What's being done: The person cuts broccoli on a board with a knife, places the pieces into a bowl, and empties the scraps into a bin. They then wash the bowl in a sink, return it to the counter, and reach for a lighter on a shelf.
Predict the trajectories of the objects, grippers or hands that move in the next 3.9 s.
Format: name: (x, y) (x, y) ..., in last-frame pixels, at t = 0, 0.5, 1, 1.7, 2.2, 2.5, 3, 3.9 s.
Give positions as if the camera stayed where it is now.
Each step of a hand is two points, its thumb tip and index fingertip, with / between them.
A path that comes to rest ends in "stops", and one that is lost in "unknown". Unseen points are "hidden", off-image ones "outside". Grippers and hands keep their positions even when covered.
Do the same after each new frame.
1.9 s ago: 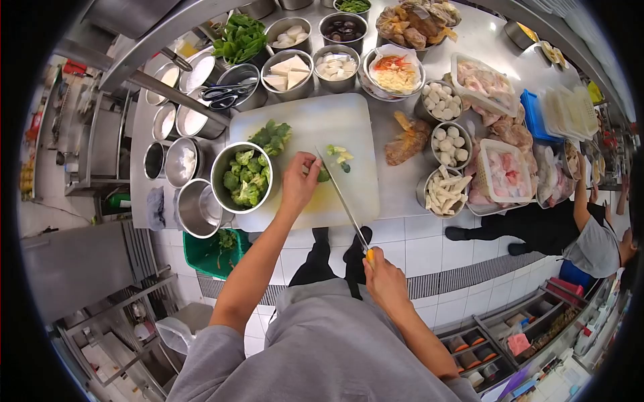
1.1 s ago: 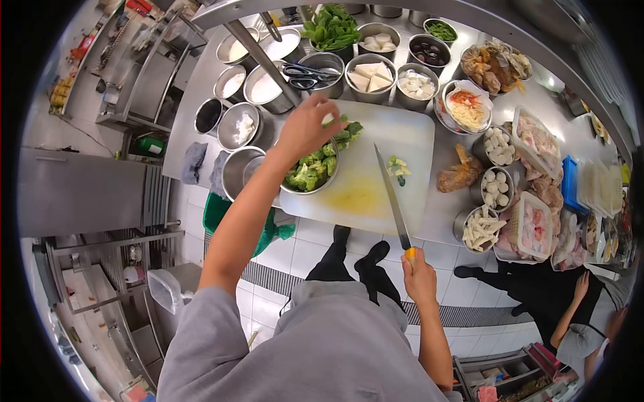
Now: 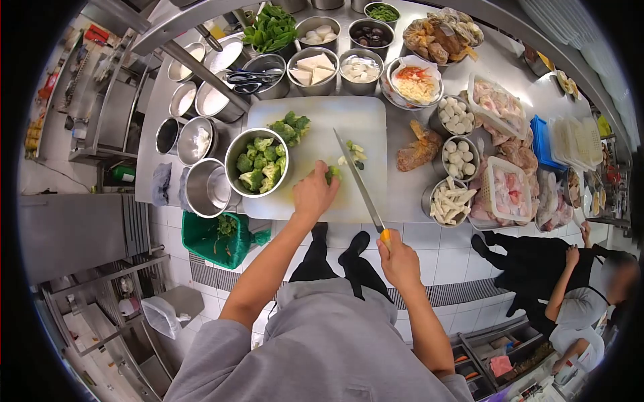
long knife with yellow handle: (365, 191) (363, 218) (359, 208) (362, 201) (366, 196) (367, 199) (361, 216) (357, 200)
broccoli floret: hidden hidden hidden (257, 171) (321, 185) (337, 186) (337, 187) (263, 122)
left hand: (332, 176)/(323, 170) (331, 183)/(332, 177) (331, 177)/(328, 172) (255, 176)/(260, 161) (314, 183)/(323, 173) (321, 193)/(322, 173) (340, 192)/(338, 180) (266, 135)/(265, 124)
right hand: (380, 240)/(389, 232) (384, 270)/(393, 262) (375, 257)/(385, 249) (383, 250)/(390, 241) (382, 243)/(389, 234) (386, 249)/(396, 240) (379, 266)/(389, 256) (376, 249)/(385, 241)

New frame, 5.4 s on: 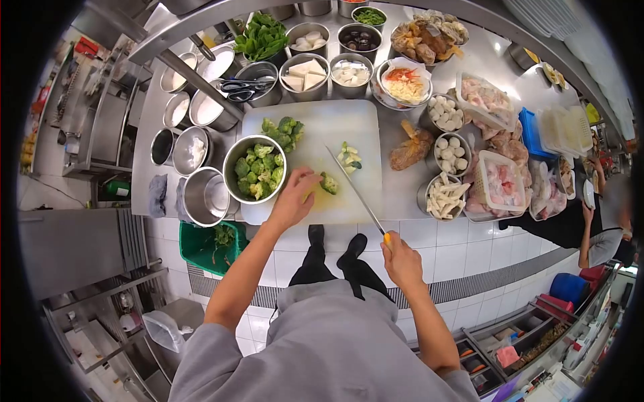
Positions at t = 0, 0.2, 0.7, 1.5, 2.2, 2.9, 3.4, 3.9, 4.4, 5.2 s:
long knife with yellow handle: (360, 198) (358, 216) (354, 215) (345, 213) (349, 196) (356, 204) (352, 207) (351, 201) (351, 200) (353, 206)
broccoli floret: (328, 183) (330, 186) (330, 185) (266, 111) hidden hidden hidden hidden hidden hidden
broccoli floret: hidden hidden hidden hidden (247, 163) (315, 179) (333, 182) (276, 119) hidden hidden
broccoli floret: hidden hidden hidden hidden hidden hidden hidden hidden (264, 188) (326, 186)
left hand: (315, 192)/(319, 180) (324, 190)/(326, 179) (327, 187)/(328, 179) (270, 114)/(263, 104) (243, 166)/(249, 157) (310, 187)/(312, 169) (329, 191)/(336, 183) (268, 118)/(273, 108) (250, 190)/(263, 184) (332, 187)/(328, 176)
right hand: (383, 242)/(391, 233) (378, 257)/(386, 247) (371, 257)/(379, 251) (369, 262)/(376, 253) (370, 244)/(377, 236) (375, 250)/(384, 239) (368, 256)/(377, 249) (369, 249)/(377, 241) (375, 246)/(382, 238) (373, 253)/(381, 244)

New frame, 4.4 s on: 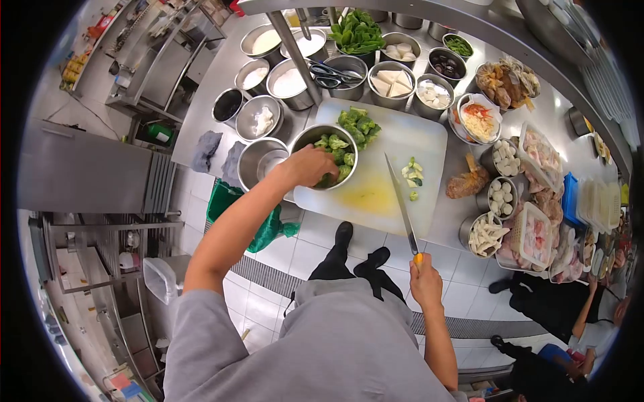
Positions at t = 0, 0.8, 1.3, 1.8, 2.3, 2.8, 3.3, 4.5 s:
broccoli floret: (328, 177) (387, 193) (389, 191) (356, 120) hidden hidden hidden hidden
broccoli floret: hidden hidden hidden hidden hidden (328, 163) (390, 196) (335, 116)
left hand: (314, 174)/(329, 172) (392, 196)/(391, 184) (391, 193)/(393, 185) (355, 123)/(351, 118) (330, 174)/(346, 166) (326, 169)/(330, 158) (386, 202)/(393, 189) (333, 115)/(330, 107)

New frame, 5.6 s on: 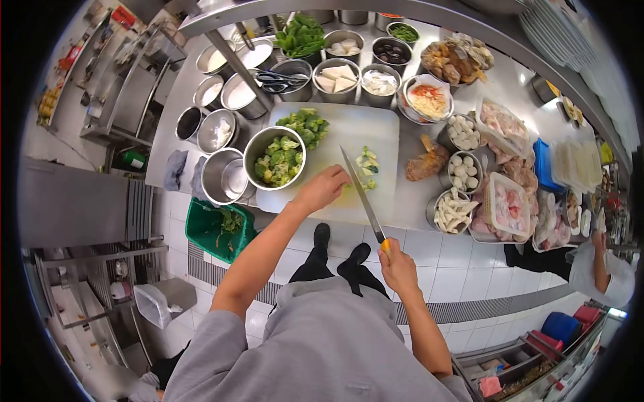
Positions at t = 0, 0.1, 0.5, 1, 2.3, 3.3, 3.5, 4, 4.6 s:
broccoli floret: (346, 184) (344, 182) (343, 161) (346, 176) (354, 178) hidden hidden hidden hidden
broccoli floret: hidden hidden hidden hidden hidden hidden (282, 150) (280, 153) (351, 188)
left hand: (341, 185)/(346, 181) (337, 185)/(342, 181) (333, 171)/(337, 166) (342, 181)/(346, 177) (349, 182)/(353, 176) (287, 161)/(289, 150) (279, 154)/(280, 142) (271, 153)/(275, 145) (344, 192)/(351, 178)

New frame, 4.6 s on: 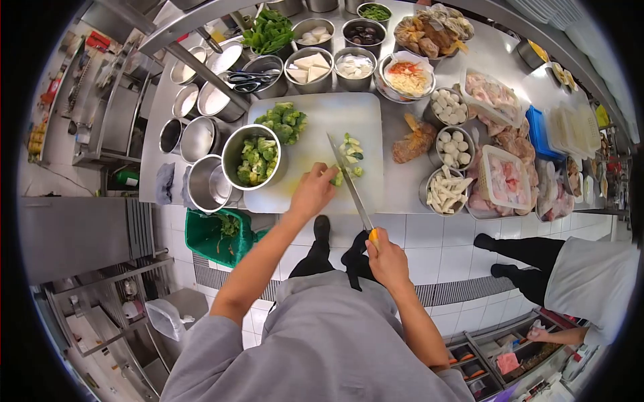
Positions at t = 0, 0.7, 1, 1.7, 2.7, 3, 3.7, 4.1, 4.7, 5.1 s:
long knife with yellow handle: (353, 193) (349, 188) (349, 187) (348, 185) (349, 188) (348, 190) (346, 182) stops
broccoli floret: (336, 178) (334, 178) (256, 97) hidden hidden hidden hidden hidden hidden hidden
broccoli floret: hidden hidden hidden hidden (328, 173) (326, 174) (256, 109) hidden hidden hidden
left hand: (329, 183)/(335, 168) (329, 184)/(332, 168) (256, 101)/(252, 88) (258, 151)/(263, 143) (321, 176)/(330, 166) (325, 179)/(331, 168) (255, 110)/(256, 100) (238, 158)/(247, 150) (247, 162)/(246, 140) (298, 158)/(295, 142)

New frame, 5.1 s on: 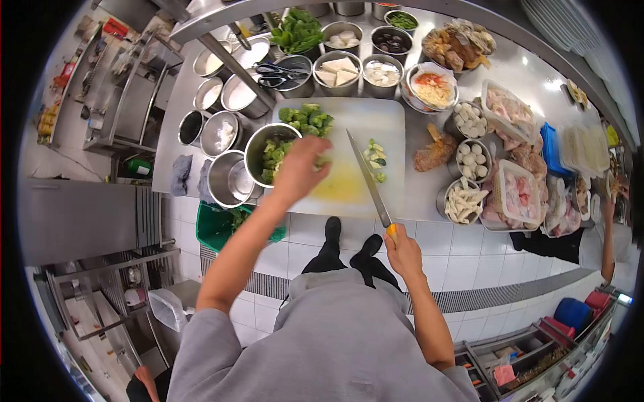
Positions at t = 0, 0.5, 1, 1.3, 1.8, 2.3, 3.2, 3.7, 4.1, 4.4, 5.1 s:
broccoli floret: (321, 161) (352, 179) (353, 178) (354, 175) (299, 111) hidden hidden hidden hidden hidden hidden
broccoli floret: hidden hidden hidden hidden hidden hidden (359, 177) (362, 179) (310, 108) (299, 106) hidden
left hand: (328, 160)/(327, 144) (344, 179)/(351, 171) (351, 180)/(356, 171) (352, 180)/(355, 167) (299, 103)/(299, 100) (272, 154)/(282, 149) (353, 185)/(360, 177) (358, 185)/(360, 178) (311, 107)/(312, 105) (294, 104)/(294, 101) (279, 155)/(280, 140)
right hand: (387, 235)/(395, 226) (385, 239)/(393, 232) (384, 244)/(393, 237) (384, 237)/(392, 231) (382, 240)/(391, 233) (385, 237)/(394, 230) (388, 244)/(398, 239) (382, 247)/(391, 242) (383, 243)/(392, 237) stops

